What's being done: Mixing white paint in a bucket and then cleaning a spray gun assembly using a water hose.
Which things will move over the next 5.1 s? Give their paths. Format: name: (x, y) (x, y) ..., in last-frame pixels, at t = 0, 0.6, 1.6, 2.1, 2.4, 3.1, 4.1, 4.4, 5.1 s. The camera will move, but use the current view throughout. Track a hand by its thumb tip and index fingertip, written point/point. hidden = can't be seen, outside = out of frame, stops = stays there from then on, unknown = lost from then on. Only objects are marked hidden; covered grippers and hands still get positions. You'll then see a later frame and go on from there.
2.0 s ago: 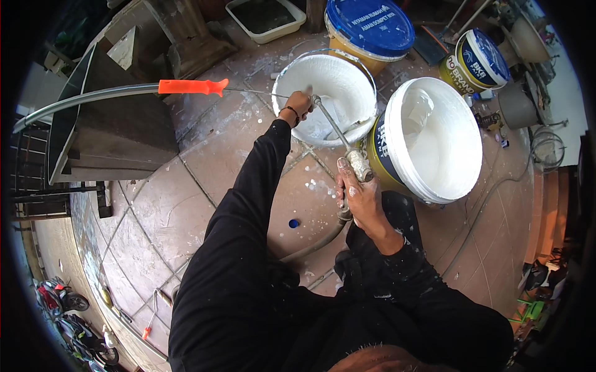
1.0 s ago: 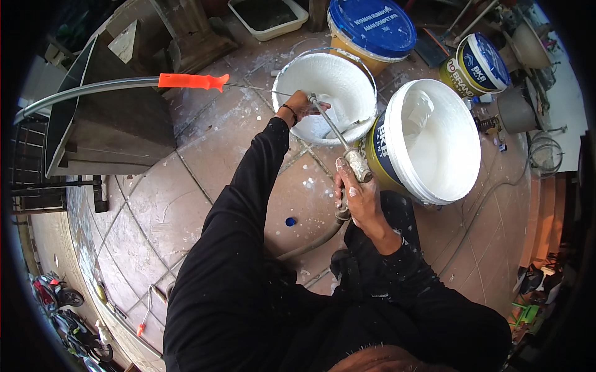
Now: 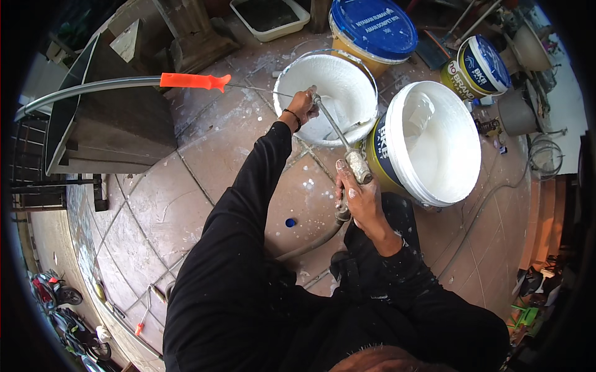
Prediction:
metal water spray gun with hose: (355, 161) (355, 161) (354, 162) (353, 166) (352, 168) (355, 164) (345, 158) (324, 142) (184, 195)
left hand: (317, 84)/(318, 95) (318, 88)/(329, 92) (313, 78)/(325, 87) (315, 78)/(324, 84) (321, 80)/(323, 92) (316, 74)/(319, 81) (314, 69)/(317, 88) (316, 139)/(316, 137) (203, 193)/(204, 203)
right hand: (340, 164)/(339, 176) (339, 166)/(340, 177) (338, 167)/(338, 173) (337, 170)/(337, 179) (337, 173)/(335, 180) (340, 168)/(341, 176) (328, 169)/(332, 164) (336, 151)/(319, 136) (247, 115)/(238, 126)

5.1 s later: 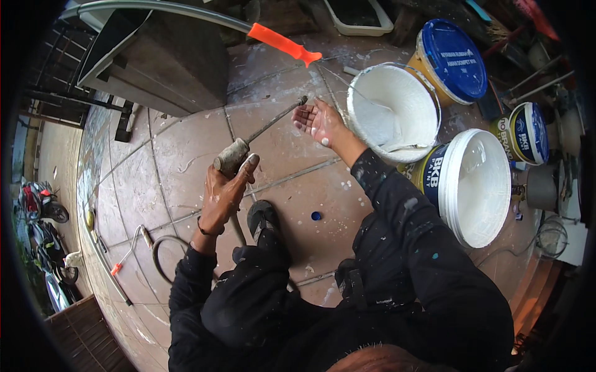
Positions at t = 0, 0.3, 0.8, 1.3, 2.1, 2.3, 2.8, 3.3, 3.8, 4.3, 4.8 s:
metal water spray gun with hose: (235, 153) (223, 177) (213, 170) (216, 176) (213, 150) (219, 150) (236, 147) (237, 131) (248, 118) stops
left hand: (258, 159)/(251, 169) (246, 180)/(242, 184) (240, 174)/(235, 179) (246, 177)/(238, 178) (240, 151)/(227, 152) (241, 149)/(228, 152) (255, 149)/(245, 149) (250, 137)/(243, 137) (292, 109)/(286, 98) (300, 125)/(296, 105) (299, 36)/(296, 40)
right hand: (315, 98)/(301, 105) (293, 90)/(285, 92) (275, 89)/(286, 88) (294, 83)/(295, 89) (302, 66)/(307, 74) (294, 61)/(299, 65) (316, 52)/(302, 53) (324, 61)/(299, 60) (307, 84)/(290, 87) (298, 98)/(286, 105) (423, 121)/(424, 123)

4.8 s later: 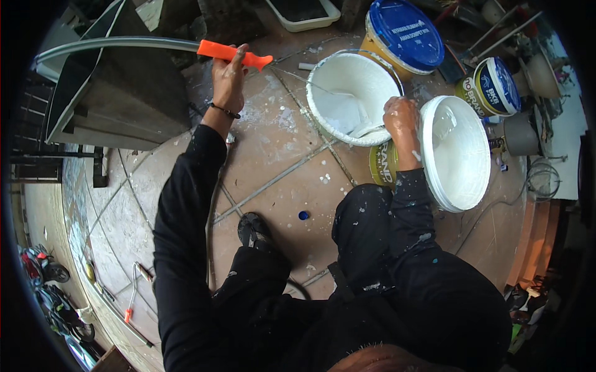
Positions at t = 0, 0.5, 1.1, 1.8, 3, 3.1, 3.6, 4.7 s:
orange-handled paint roller on extension pole: (233, 55) (239, 60) (269, 37) (212, 89) (233, 88) (229, 89) (223, 99) (231, 160)
white paint-coated bucket with wire handle: (354, 99) (353, 99) (349, 103) (294, 156) stops
paint-covered brush: (370, 130) (370, 130) (370, 130) (370, 130) (293, 169) (293, 169) (286, 169) (284, 147)
left hand: (247, 46)/(245, 49) (255, 55)/(238, 54) (289, 43)/(259, 27) (233, 78)/(151, 42) (246, 73)/(210, 15) (244, 76)/(213, 22) (248, 80)/(226, 39) (234, 15)/(229, 12)
right hand: (386, 100)/(388, 102) (337, 121)/(343, 118) (332, 143)/(332, 147) (283, 229)/(283, 232) (296, 158)/(299, 154) (294, 159)/(297, 154) (285, 168)/(289, 160) (287, 154)/(293, 147)

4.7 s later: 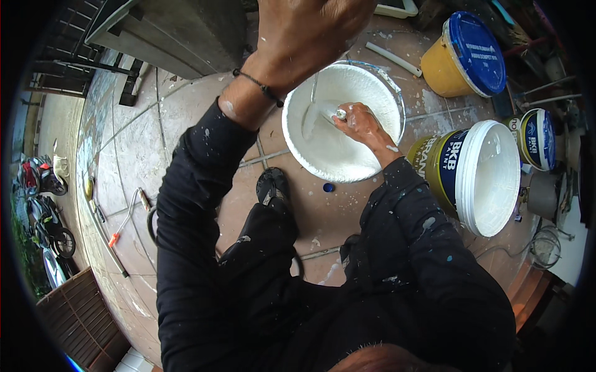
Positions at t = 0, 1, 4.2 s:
orange-handled paint roller on extension pole: (315, 86) hidden (379, 5)
paint-covered brush: (333, 113) (343, 124) (348, 114)

